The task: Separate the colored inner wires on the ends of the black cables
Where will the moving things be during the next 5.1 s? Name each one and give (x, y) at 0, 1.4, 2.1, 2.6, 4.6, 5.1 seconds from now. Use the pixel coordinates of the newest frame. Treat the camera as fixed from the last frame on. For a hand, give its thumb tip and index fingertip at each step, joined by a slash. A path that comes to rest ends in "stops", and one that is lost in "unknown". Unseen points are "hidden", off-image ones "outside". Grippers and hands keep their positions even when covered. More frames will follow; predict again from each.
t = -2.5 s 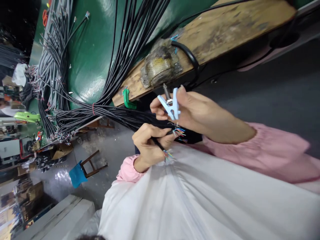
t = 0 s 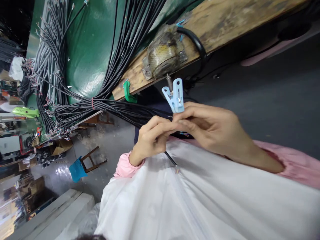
bundle of black cables: (114, 107) (114, 106) (109, 106) (105, 107) hidden hidden
left hand: (175, 127)/(185, 131) (174, 129)/(188, 138) (132, 64)/(129, 46) (125, 62)/(125, 58) unknown
right hand: (173, 123)/(174, 127) (162, 88)/(160, 98) (136, 129)/(130, 111) (137, 128)/(130, 112) unknown

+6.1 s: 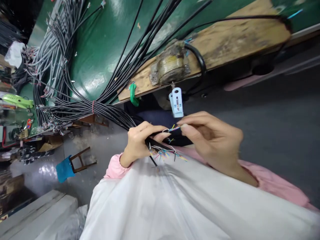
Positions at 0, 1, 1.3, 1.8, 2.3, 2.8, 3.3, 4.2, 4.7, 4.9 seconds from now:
bundle of black cables: (113, 113) (116, 112) stops
left hand: (173, 134)/(168, 131) (175, 140)/(169, 133) (176, 137)/(181, 131) (170, 147)/(177, 146) (181, 141)/(171, 139) (182, 120)/(174, 122) (183, 123)/(177, 125) (185, 138)/(179, 135) (195, 142)/(198, 133) (187, 146)/(184, 133)
right hand: (178, 125)/(175, 129) (175, 129)/(173, 136) (175, 127)/(171, 134) (179, 133)/(166, 139) (185, 115)/(179, 122) (185, 86)/(169, 109) (198, 98)/(177, 116) (201, 132)/(201, 128) (204, 139)/(221, 126) (192, 138)/(205, 128)

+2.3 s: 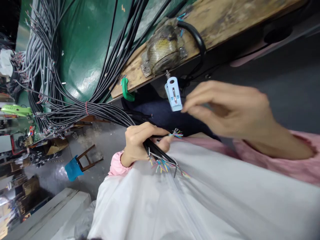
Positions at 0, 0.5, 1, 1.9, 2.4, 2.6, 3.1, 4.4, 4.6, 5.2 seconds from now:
left hand: (180, 138)/(170, 135) (179, 115)/(171, 117) (180, 118)/(174, 120) (183, 135)/(177, 131) (195, 138)/(198, 127) (188, 141)/(184, 127) (190, 133)/(188, 127) (186, 127)/(175, 125) (184, 129)/(177, 127) (186, 134)/(181, 121)
right hand: (181, 109)/(176, 117) (175, 78)/(164, 103) (193, 89)/(174, 109) (201, 127)/(200, 124) (205, 134)/(222, 121) (191, 133)/(204, 125) (196, 127)/(198, 132) (193, 119)/(187, 127) (190, 118)/(186, 130) (187, 119)/(185, 129)

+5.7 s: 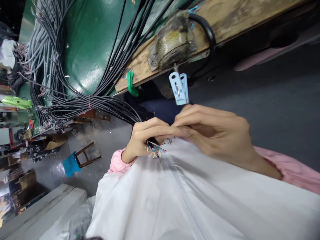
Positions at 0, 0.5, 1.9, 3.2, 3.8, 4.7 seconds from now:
left hand: (173, 137)/(180, 138) (174, 134)/(173, 137) (193, 120)/(179, 117) (186, 122)/(176, 120) (182, 119)/(175, 120) (188, 120)/(176, 118)
right hand: (172, 126)/(172, 135) (181, 123)/(172, 129) (202, 61)/(174, 100) (176, 115)/(172, 119) (190, 111)/(185, 117) (182, 112)/(180, 114)

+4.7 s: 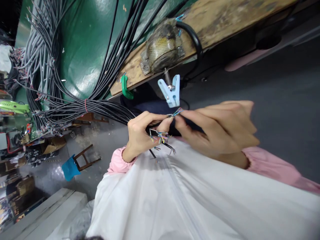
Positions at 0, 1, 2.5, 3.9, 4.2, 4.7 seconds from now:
left hand: (181, 123)/(170, 120) (178, 121)/(171, 120) (174, 123)/(172, 114) (177, 132)/(168, 131) (182, 134)/(170, 126) (184, 129)/(169, 126)
right hand: (175, 114)/(173, 117) (179, 115)/(174, 120) (174, 115)/(171, 121) (184, 107)/(179, 117) (173, 115)/(167, 120) (175, 118)/(172, 120)

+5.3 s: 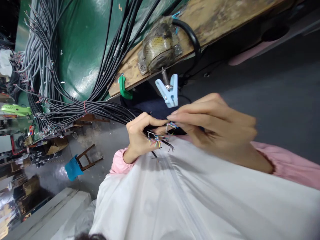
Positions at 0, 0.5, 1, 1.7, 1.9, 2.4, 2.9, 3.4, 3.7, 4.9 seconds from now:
left hand: (182, 131)/(170, 126) (183, 132)/(172, 126) (178, 126)/(168, 121) (182, 112)/(168, 116) (183, 116)/(170, 117) (183, 132)/(175, 122) (164, 127)/(164, 125) (179, 127)/(168, 123) (181, 123)/(172, 124) (175, 114)/(168, 121)
right hand: (176, 118)/(166, 124) (174, 117)/(174, 125) (183, 83)/(160, 100) (173, 71)/(154, 98) (183, 74)/(161, 101) (183, 110)/(184, 110) (173, 115)/(165, 121) (173, 121)/(171, 124) (174, 114)/(171, 122) (175, 113)/(171, 116)

